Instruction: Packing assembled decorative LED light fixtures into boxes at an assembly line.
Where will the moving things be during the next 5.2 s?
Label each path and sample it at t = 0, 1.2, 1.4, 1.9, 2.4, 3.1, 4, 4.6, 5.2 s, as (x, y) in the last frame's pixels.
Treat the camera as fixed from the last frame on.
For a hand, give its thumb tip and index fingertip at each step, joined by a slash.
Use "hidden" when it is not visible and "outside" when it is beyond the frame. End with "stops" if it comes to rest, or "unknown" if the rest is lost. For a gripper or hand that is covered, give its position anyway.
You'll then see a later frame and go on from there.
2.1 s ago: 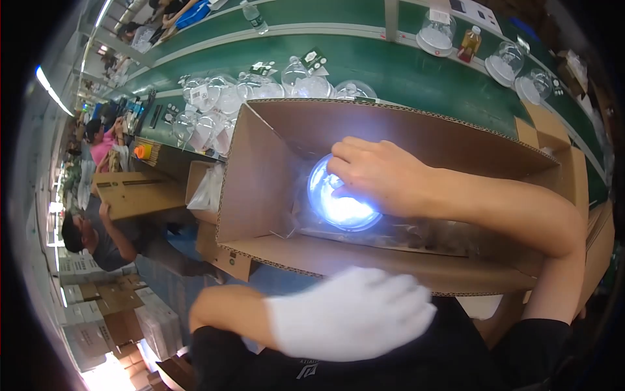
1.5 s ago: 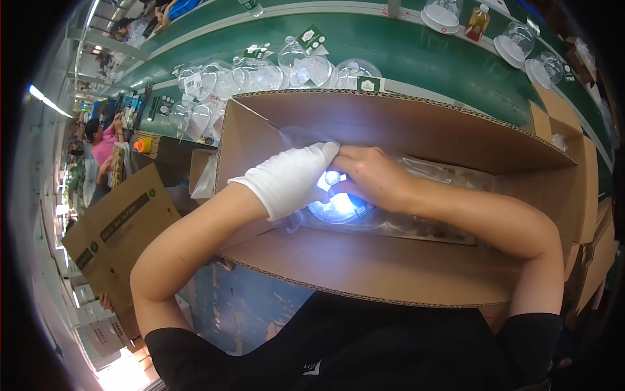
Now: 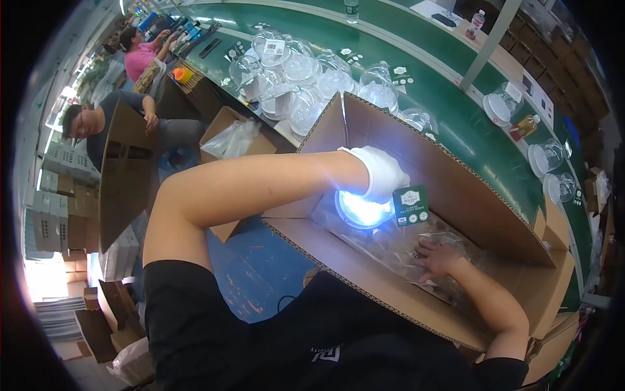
clear dome LED light with green tag: (366, 200) (358, 211) (364, 211) (369, 204) (369, 205) (367, 203) (367, 205) (372, 205) (367, 209)
clear dome LED light with green tag: (415, 121) (415, 121) (415, 121) (415, 121) (415, 121) (415, 121) (477, 94) (472, 157) (452, 238)
clear plastic liner sheet: (415, 244) (411, 246) (410, 242) (408, 243) (415, 246) (435, 238) stops
left hand: (381, 193)/(392, 185) (366, 216)/(381, 202) (363, 220)/(382, 210) (364, 222)/(379, 205) (361, 220)/(374, 201) (366, 219)/(381, 206) (370, 224)/(375, 210) (364, 210)/(369, 204) (373, 198)/(378, 196)
right hand: (419, 284)/(412, 260) (407, 272)/(404, 244) (402, 271)/(399, 244) (422, 228)/(428, 211) (404, 288)/(405, 285) (463, 170)/(450, 168) (504, 74)/(507, 66) unknown

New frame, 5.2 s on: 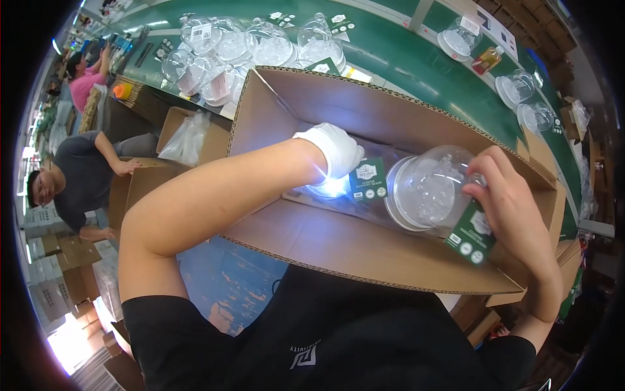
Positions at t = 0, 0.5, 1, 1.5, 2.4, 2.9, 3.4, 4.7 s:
clear dome LED light with green tag: (330, 174) (331, 172) (332, 167) (336, 166) (345, 164) (344, 157) (347, 175) (347, 175)
clear dome LED light with green tag: (432, 189) (420, 186) (400, 187) stops
clear dome LED light with green tag: (317, 70) (317, 70) (317, 70) (317, 70) (317, 70) (317, 70) (317, 70) (290, 60)
clear plastic liner sheet: (376, 200) (376, 200) (376, 200) (376, 200) (432, 198) (431, 204) (443, 197) (443, 197)
left hand: (334, 161)/(339, 157) (335, 170)/(336, 161) (336, 175)/(346, 162) (335, 176)/(340, 164) (347, 180)/(345, 158) (344, 192)/(341, 169) (381, 141)/(396, 142) (268, 46)/(264, 36)
right hand: (470, 190)/(476, 175) (447, 183)/(454, 172) (421, 180)/(430, 173) (406, 192)/(419, 183) (433, 234)/(428, 224) (448, 199)/(439, 184) (488, 218)/(480, 193) (486, 215)/(483, 202)

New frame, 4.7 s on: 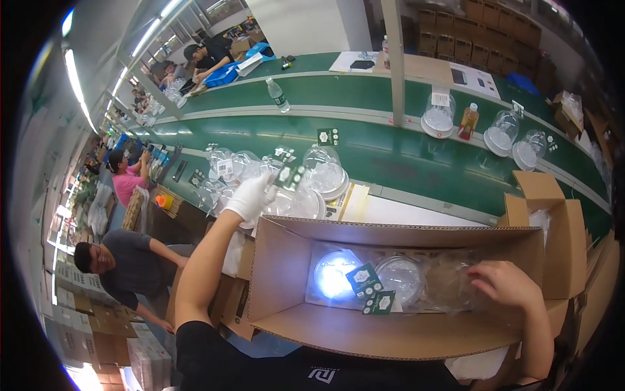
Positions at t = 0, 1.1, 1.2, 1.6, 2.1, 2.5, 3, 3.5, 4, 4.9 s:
clear dome LED light with green tag: (293, 198) (490, 286) (484, 282) (475, 291) (469, 284) (462, 283) (462, 283) (462, 283) (459, 274) (458, 280)
clear plastic liner sheet: (439, 282) hidden hidden hidden (427, 304) (426, 305) (433, 266) (438, 264) (432, 267) (432, 267)
left hand: (276, 187)/(272, 177) (517, 239)/(503, 227) (512, 247)/(499, 233) (506, 268)/(495, 257) (495, 273)/(487, 264) (485, 276)/(479, 266) (478, 294)/(475, 286) (473, 301)/(471, 298) (469, 289)/(469, 284) (438, 265)/(439, 257)
right hand: (474, 287)/(472, 276) (472, 290)/(469, 281) (467, 298)/(462, 288) (478, 322)/(468, 315) (477, 326)/(471, 318) (479, 327)/(474, 324) (488, 336)/(484, 334) (492, 277)/(487, 274) (536, 270)/(524, 251) (545, 265)/(550, 254)

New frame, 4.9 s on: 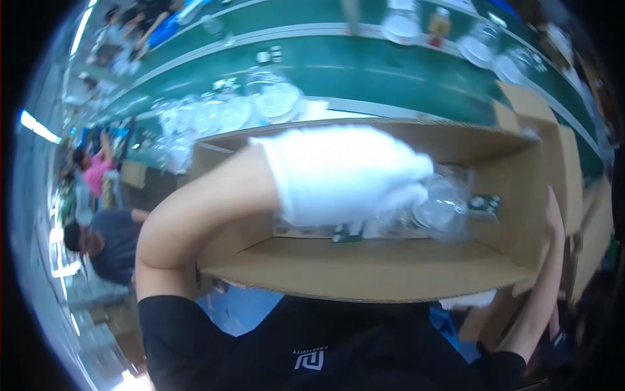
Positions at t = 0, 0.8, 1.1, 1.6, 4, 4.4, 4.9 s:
clear plastic bag with recycling logo: hidden hidden hidden (516, 166) outside (367, 149) (476, 240)
left hand: (406, 189)/(407, 176) (240, 148)/(232, 121) (221, 144)/(216, 124) (213, 146)/(210, 129) unknown
right hand: (535, 188)/(539, 177) (442, 160)/(446, 149) (519, 190)/(520, 188) (521, 193)/(525, 193) unknown

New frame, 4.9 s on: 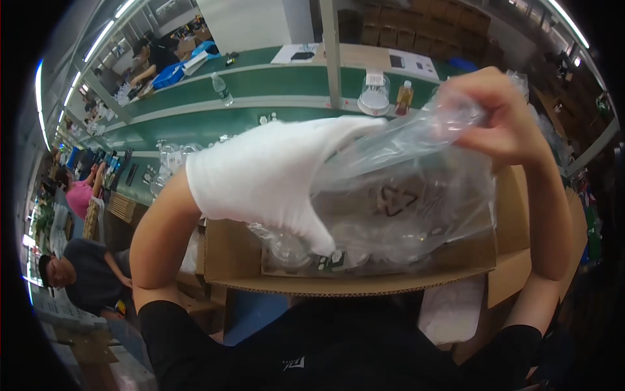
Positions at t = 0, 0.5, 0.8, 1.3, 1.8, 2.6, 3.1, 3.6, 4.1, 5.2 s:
clear plastic bag with recycling logo: (400, 191) (363, 187) (343, 189) (312, 193) (308, 191) (312, 193) (309, 192) (318, 192) (311, 196) (339, 238)
left hand: (325, 244)/(376, 140) (263, 185)/(267, 183) (255, 168)/(265, 162) (269, 153)/(277, 148) (273, 149)/(273, 149) (274, 150)/(281, 141) (278, 154)/(282, 148) (296, 155)/(294, 151) (246, 187)/(248, 182) (258, 251)/(260, 248)
right hand: (437, 145)/(440, 131) (470, 206)/(481, 182) (431, 245)/(425, 225) (358, 275)/(360, 271) (322, 262)/(311, 239) (445, 242)/(438, 229) (432, 269)/(427, 257) (408, 227)/(406, 181) (415, 211)/(416, 195) (467, 246)/(463, 242)

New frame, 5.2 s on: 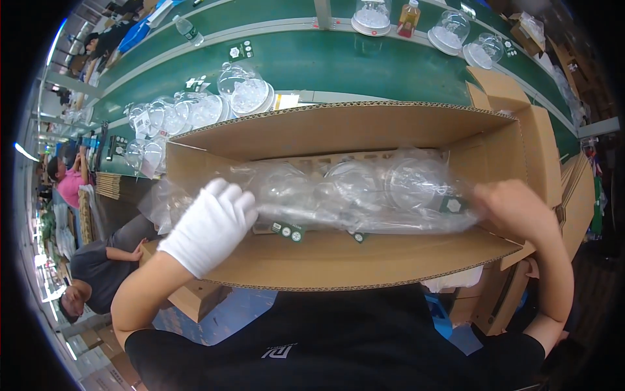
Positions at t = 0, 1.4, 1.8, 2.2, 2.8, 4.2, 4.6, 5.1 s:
clear plastic bag with recycling logo: (342, 197) (358, 180) (365, 181) (363, 184) (338, 204) (353, 200) stops
left hand: (241, 222)/(243, 217) (308, 195)/(317, 145) (319, 183)/(314, 166) (268, 211)/(270, 206) (253, 209)/(251, 204) (272, 211)/(282, 174) (259, 184)/(253, 180) (272, 208)/(277, 177)
right hand: (493, 210)/(491, 204) (411, 201)/(414, 163) (428, 203)/(427, 185) (470, 194)/(466, 185) (477, 228)/(470, 227) (452, 213)/(435, 156) stops

